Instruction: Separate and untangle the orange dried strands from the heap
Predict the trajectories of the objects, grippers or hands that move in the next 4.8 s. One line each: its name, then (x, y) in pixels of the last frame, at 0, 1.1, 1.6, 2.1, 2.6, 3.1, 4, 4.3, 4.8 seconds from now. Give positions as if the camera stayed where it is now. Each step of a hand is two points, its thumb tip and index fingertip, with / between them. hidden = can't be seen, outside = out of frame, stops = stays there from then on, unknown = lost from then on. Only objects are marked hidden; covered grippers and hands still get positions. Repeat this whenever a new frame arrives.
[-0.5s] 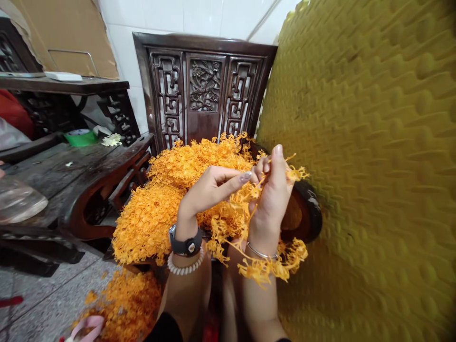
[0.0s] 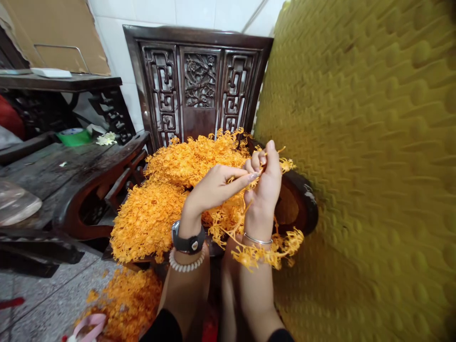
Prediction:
orange branching flower strand: (256, 219) (266, 213) (284, 235) (309, 263) (236, 239) (193, 246) (214, 210) (211, 227) (199, 214)
left hand: (260, 184)/(239, 195) (223, 139)/(223, 159) (99, 159)/(109, 183) unknown
right hand: (274, 137)/(264, 163) (339, 141)/(294, 182) unknown

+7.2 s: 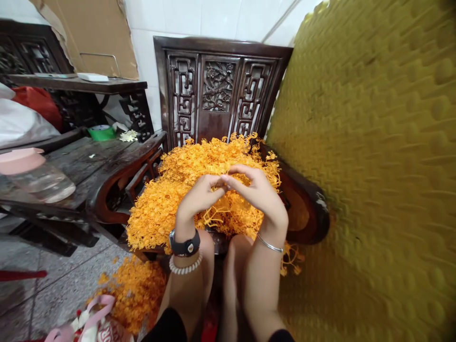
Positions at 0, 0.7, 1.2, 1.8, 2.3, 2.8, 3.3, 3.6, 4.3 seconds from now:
orange branching flower strand: (221, 201) (261, 176) (260, 183) (232, 191) (242, 179) (275, 176) (238, 194) (241, 193) (203, 193)
left hand: (229, 187)/(233, 193) (229, 190)/(230, 188) (240, 189)/(230, 191) (218, 162)/(209, 183) (193, 154)/(212, 160) (171, 158)/(186, 180) (210, 158)/(219, 166) (234, 167)/(224, 185) unknown
right hand: (224, 177)/(224, 178) (267, 154)/(256, 156) (277, 146)/(267, 147) (239, 152)/(220, 158) (228, 163)/(205, 168) (264, 151)/(231, 162) (230, 166)/(235, 176) (220, 162)/(227, 179) (212, 190)/(231, 200)

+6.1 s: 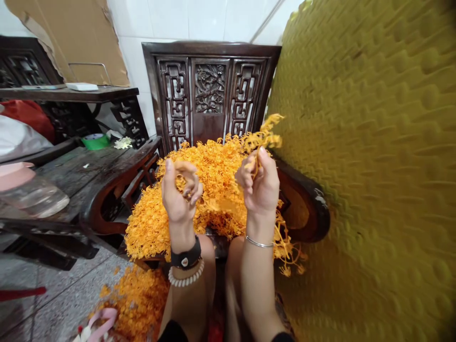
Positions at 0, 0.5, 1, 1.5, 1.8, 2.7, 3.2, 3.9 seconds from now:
orange branching flower strand: (258, 152) (231, 159) (207, 188) (209, 194) (211, 198) (223, 200) (193, 187) (250, 177)
left hand: (169, 158)/(192, 174) (203, 163)/(205, 158) (194, 160)/(198, 184) (199, 161)/(203, 184) (201, 164)/(206, 185) (227, 184)/(214, 187) unknown
right hand: (262, 147)/(254, 169) (224, 160)/(234, 179) (203, 188)/(220, 196) (203, 168)/(222, 187) (211, 170)/(231, 191) (214, 194)/(234, 199) (190, 176)/(207, 196) (271, 141)/(258, 162)

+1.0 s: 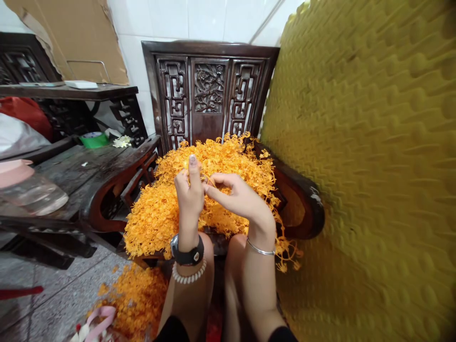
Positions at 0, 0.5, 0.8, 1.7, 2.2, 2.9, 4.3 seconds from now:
orange branching flower strand: (207, 185) (208, 191) (211, 195) (222, 197) (193, 184) (248, 175) (279, 186)
left hand: (194, 158)/(198, 182) (199, 159)/(203, 182) (201, 162)/(206, 183) (226, 181)/(213, 184) unknown
right hand: (202, 185)/(220, 193) (203, 166)/(221, 184) (211, 168)/(230, 189) (213, 192)/(233, 196) (190, 173)/(207, 193) (269, 140)/(256, 161) (314, 146)/(296, 166)

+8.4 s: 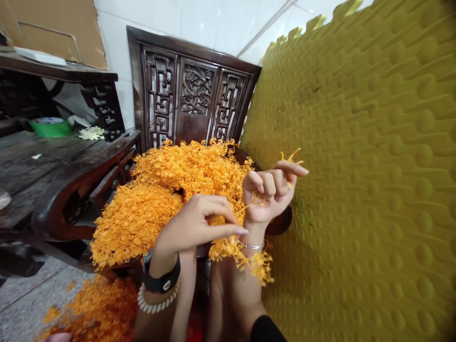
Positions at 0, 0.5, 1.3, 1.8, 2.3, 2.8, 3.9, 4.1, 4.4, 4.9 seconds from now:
orange branching flower strand: (253, 202) (303, 191) (266, 220) (318, 228) hidden hidden hidden hidden hidden hidden
tangled orange flower sprig: hidden hidden (193, 177) (199, 199) (215, 206) (223, 224) (246, 184) (240, 184) (233, 188) (238, 196)
left hand: (248, 232)/(243, 230) (238, 188)/(252, 198) (187, 165)/(196, 174) (197, 163)/(216, 196) (207, 167)/(226, 207) (224, 193)/(230, 204) (230, 182)/(228, 191) (225, 176)/(223, 190) (225, 176)/(227, 181) (218, 178)/(209, 204)
right hand: (297, 165)/(293, 172) (339, 246)/(327, 282) (271, 263)/(228, 225) (384, 233)/(306, 208) (320, 166)/(298, 164) (223, 203)/(219, 209) (247, 165)/(241, 178) (242, 166)/(234, 173) (232, 175)/(235, 193) (242, 165)/(241, 186)

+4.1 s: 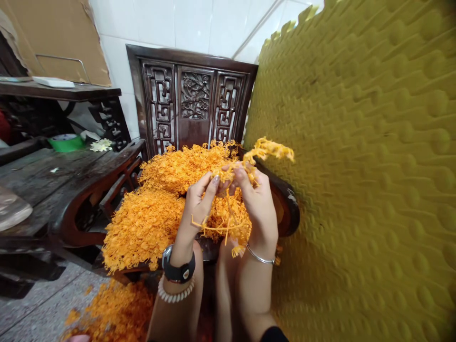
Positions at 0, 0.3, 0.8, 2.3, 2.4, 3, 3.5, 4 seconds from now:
tangled orange flower sprig: (235, 185) (228, 190) (232, 197) (236, 196) (237, 196) (231, 199) (233, 210) (226, 216)
left hand: (219, 178)/(220, 193) (219, 178)/(223, 183) (210, 180)/(205, 207) (220, 193)/(232, 189) (229, 196)/(235, 187) (225, 198)/(227, 206) unknown
right hand: (234, 167)/(228, 174) (225, 177)/(230, 194) (232, 166)/(236, 187) (231, 182)/(250, 199) (232, 181)/(252, 198) (227, 178)/(245, 196) (251, 176)/(254, 199) (224, 185)/(232, 200)

